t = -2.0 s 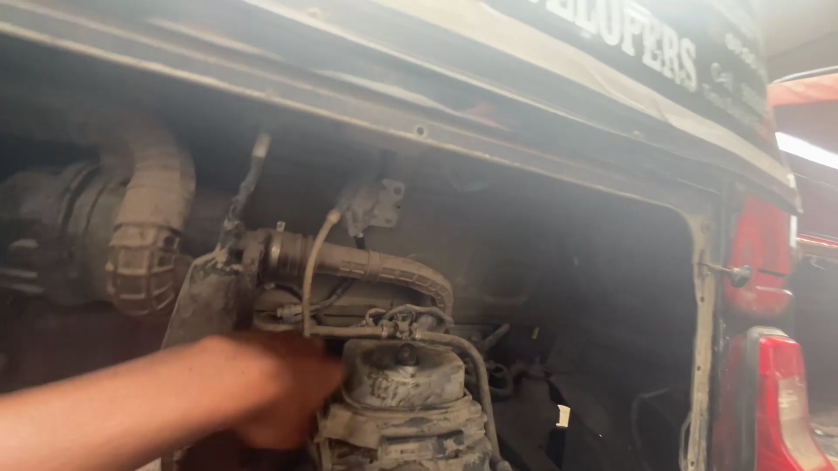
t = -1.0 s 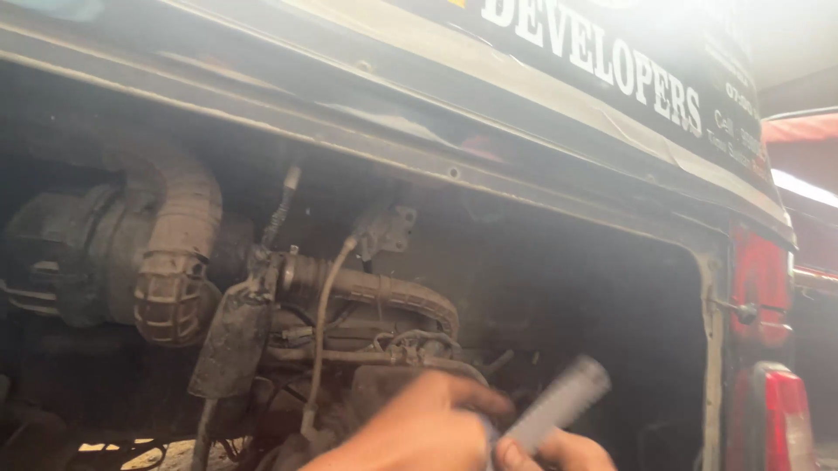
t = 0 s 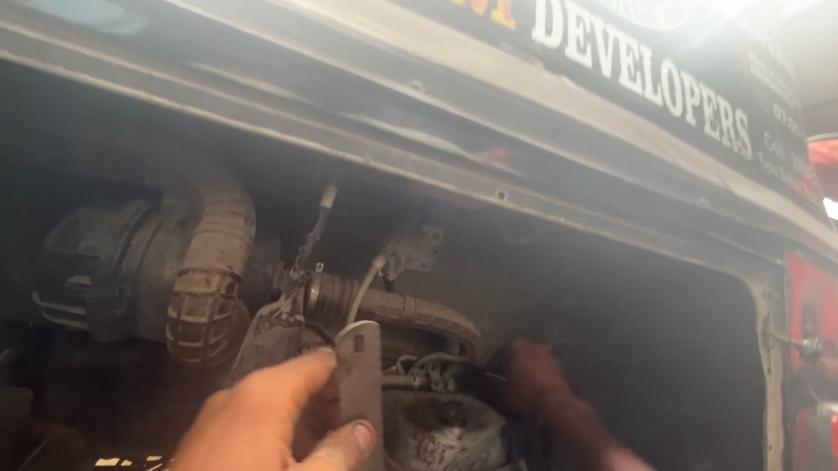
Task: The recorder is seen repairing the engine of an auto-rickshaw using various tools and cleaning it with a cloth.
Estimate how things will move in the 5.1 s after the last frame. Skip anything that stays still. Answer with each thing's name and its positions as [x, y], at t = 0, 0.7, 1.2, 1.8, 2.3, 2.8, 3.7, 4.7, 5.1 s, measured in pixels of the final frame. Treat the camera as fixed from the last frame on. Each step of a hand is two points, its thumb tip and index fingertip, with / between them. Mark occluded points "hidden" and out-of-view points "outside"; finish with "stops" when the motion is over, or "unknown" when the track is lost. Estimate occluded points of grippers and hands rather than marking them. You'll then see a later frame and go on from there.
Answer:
short hacksaw blade: [360, 399] [366, 378] [362, 350] [334, 324] [331, 311] [327, 292] [379, 321] [384, 361] [367, 367]
dark cleaning cloth: [495, 373] [543, 394] hidden hidden hidden hidden outside [545, 464] [628, 463]
left hand: [361, 435]/[342, 395] [360, 387]/[348, 341] [352, 365]/[350, 345] [320, 351]/[339, 345] [316, 344]/[344, 325] [314, 334]/[319, 335] [362, 358]/[355, 368] [380, 356]/[372, 370] [367, 363]/[352, 379]
right hand: [471, 381]/[488, 381] [552, 395]/[542, 373] [385, 431]/[377, 414] [383, 382]/[386, 373] [427, 459]/[426, 441] unknown

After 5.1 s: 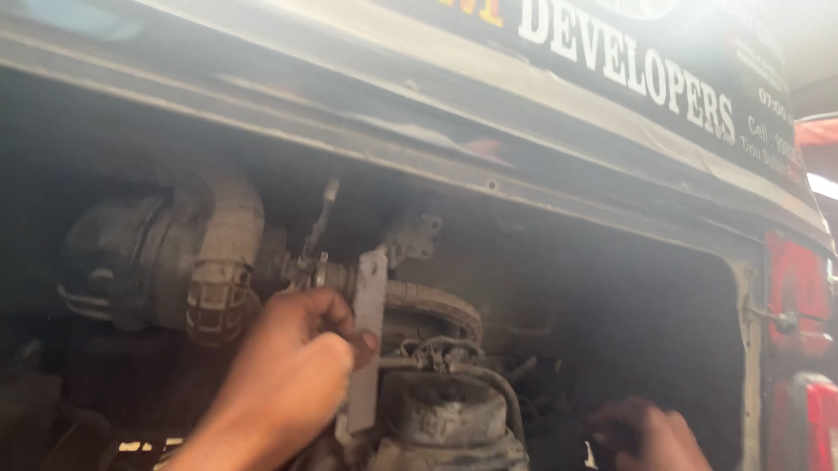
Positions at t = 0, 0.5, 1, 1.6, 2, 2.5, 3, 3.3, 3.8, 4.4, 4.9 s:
short hacksaw blade: [367, 340] [377, 351] [370, 352] [453, 380] [460, 339] [469, 343] [472, 354] [462, 354] [464, 352] [465, 345] [466, 334]
dark cleaning cloth: [613, 438] [463, 365] [502, 407] hidden hidden hidden hidden hidden hidden hidden hidden
left hand: [366, 336]/[352, 351] [377, 346]/[367, 362] [375, 346]/[359, 363] [442, 390]/[428, 390] [368, 438]/[357, 417] [389, 423]/[374, 421] [373, 407]/[366, 357] [356, 416]/[349, 363] [358, 421]/[340, 379] [346, 430]/[329, 405] [379, 432]/[368, 428]
right hand: [612, 446]/[585, 416] [488, 366]/[472, 346] [518, 377]/[493, 361] [463, 400]/[435, 352] [463, 330]/[468, 312] [451, 338]/[474, 352] [474, 351]/[475, 345] [466, 336]/[482, 340] [475, 342]/[482, 339] [470, 344]/[488, 336] [446, 340]/[449, 345]

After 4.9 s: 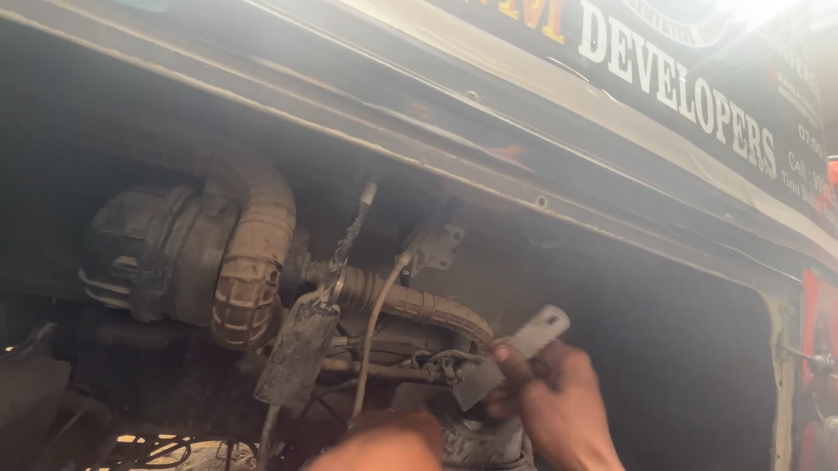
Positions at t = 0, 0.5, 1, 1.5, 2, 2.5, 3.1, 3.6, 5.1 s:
short hacksaw blade: [511, 357] [512, 382] [516, 374] [501, 392] [499, 384] [509, 382] [501, 402] [516, 414] [542, 432]
left hand: [414, 455]/[399, 449] [409, 428]/[403, 422] [410, 434]/[405, 423] [407, 437]/[402, 423] [406, 451]/[399, 425] [412, 466]/[395, 423] [409, 454]/[399, 424] [405, 452]/[396, 425] [414, 459]/[402, 422]
right hand: [491, 362]/[490, 368] [486, 370]/[494, 377] [491, 388]/[490, 382] [507, 384]/[507, 389] [495, 382]/[490, 377] [495, 409]/[499, 399] [477, 419]/[477, 406] [514, 431]/[521, 416] [543, 424]/[538, 423]

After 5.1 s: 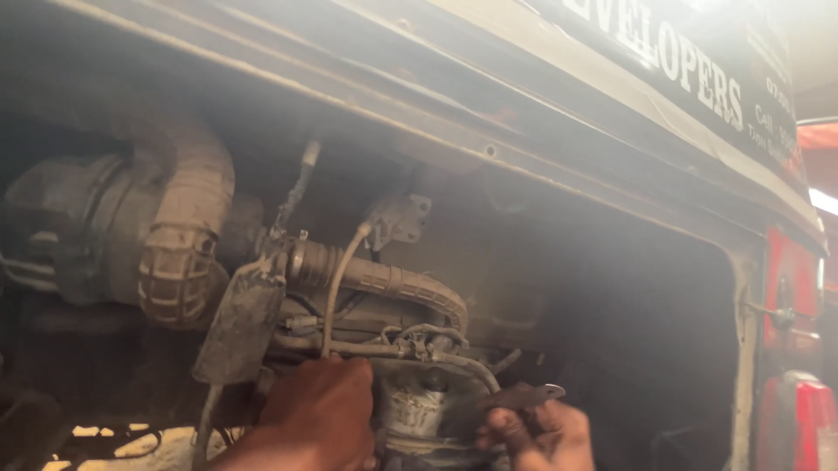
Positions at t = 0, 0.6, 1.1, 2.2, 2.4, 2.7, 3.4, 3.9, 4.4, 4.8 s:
short hacksaw blade: [501, 407] [491, 417] [532, 415] [505, 429] [513, 430] [506, 423] [516, 397] [503, 412] [507, 408] [497, 414]
left hand: [359, 447]/[348, 408] [356, 433]/[347, 404] [344, 429]/[339, 402] [344, 428]/[340, 401] [345, 433]/[342, 403] [343, 430]/[337, 401] [347, 428]/[340, 400] [337, 433]/[331, 402] [341, 432]/[332, 403] [343, 437]/[335, 402]
right hand: [501, 399]/[497, 398] [507, 394]/[506, 403] [516, 402]/[515, 416] [509, 407]/[506, 420] [515, 398]/[509, 416] [522, 394]/[513, 407] [515, 381]/[505, 390] [503, 392]/[493, 403] stops

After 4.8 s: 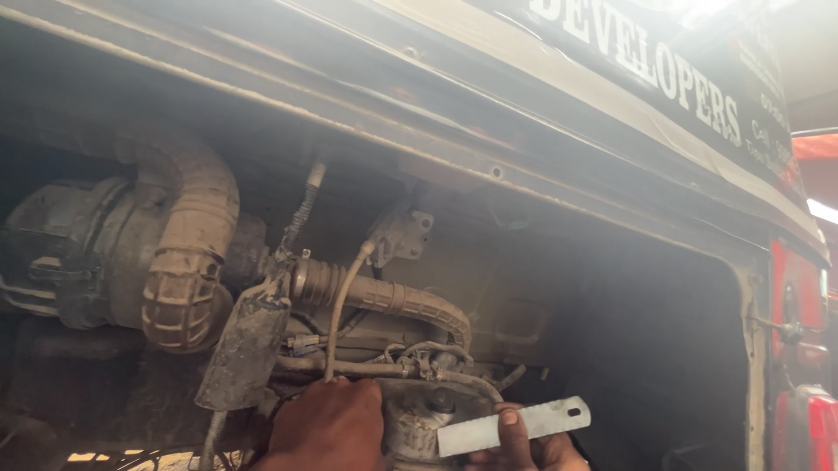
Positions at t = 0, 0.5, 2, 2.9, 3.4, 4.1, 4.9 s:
short hacksaw blade: [513, 427] [522, 420] [440, 351] [423, 335] [433, 346] [408, 326] [408, 350]
left hand: [365, 451]/[355, 416] [366, 449]/[358, 417] [371, 430]/[367, 415] [369, 419]/[367, 414] [374, 419]/[372, 415] [368, 410]/[367, 410] [371, 423]/[368, 415]
right hand: [517, 400]/[513, 414] [523, 396]/[516, 412] [420, 375]/[444, 381] [408, 365]/[428, 370] [416, 370]/[445, 367] [395, 362]/[411, 356] [390, 385]/[393, 373]

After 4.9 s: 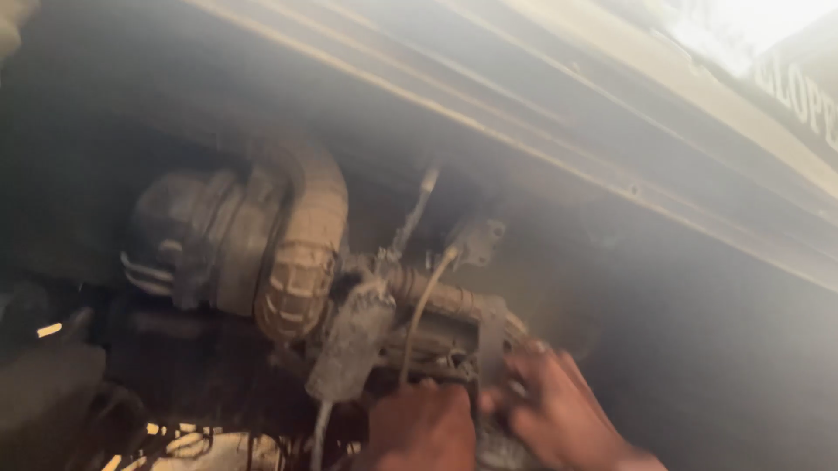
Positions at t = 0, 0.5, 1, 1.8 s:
short hacksaw blade: [491, 360] [517, 362] [505, 346] [490, 348]
right hand: [474, 393]/[474, 382] [485, 398]/[500, 399] [489, 388]/[496, 397] [474, 386]/[488, 390]

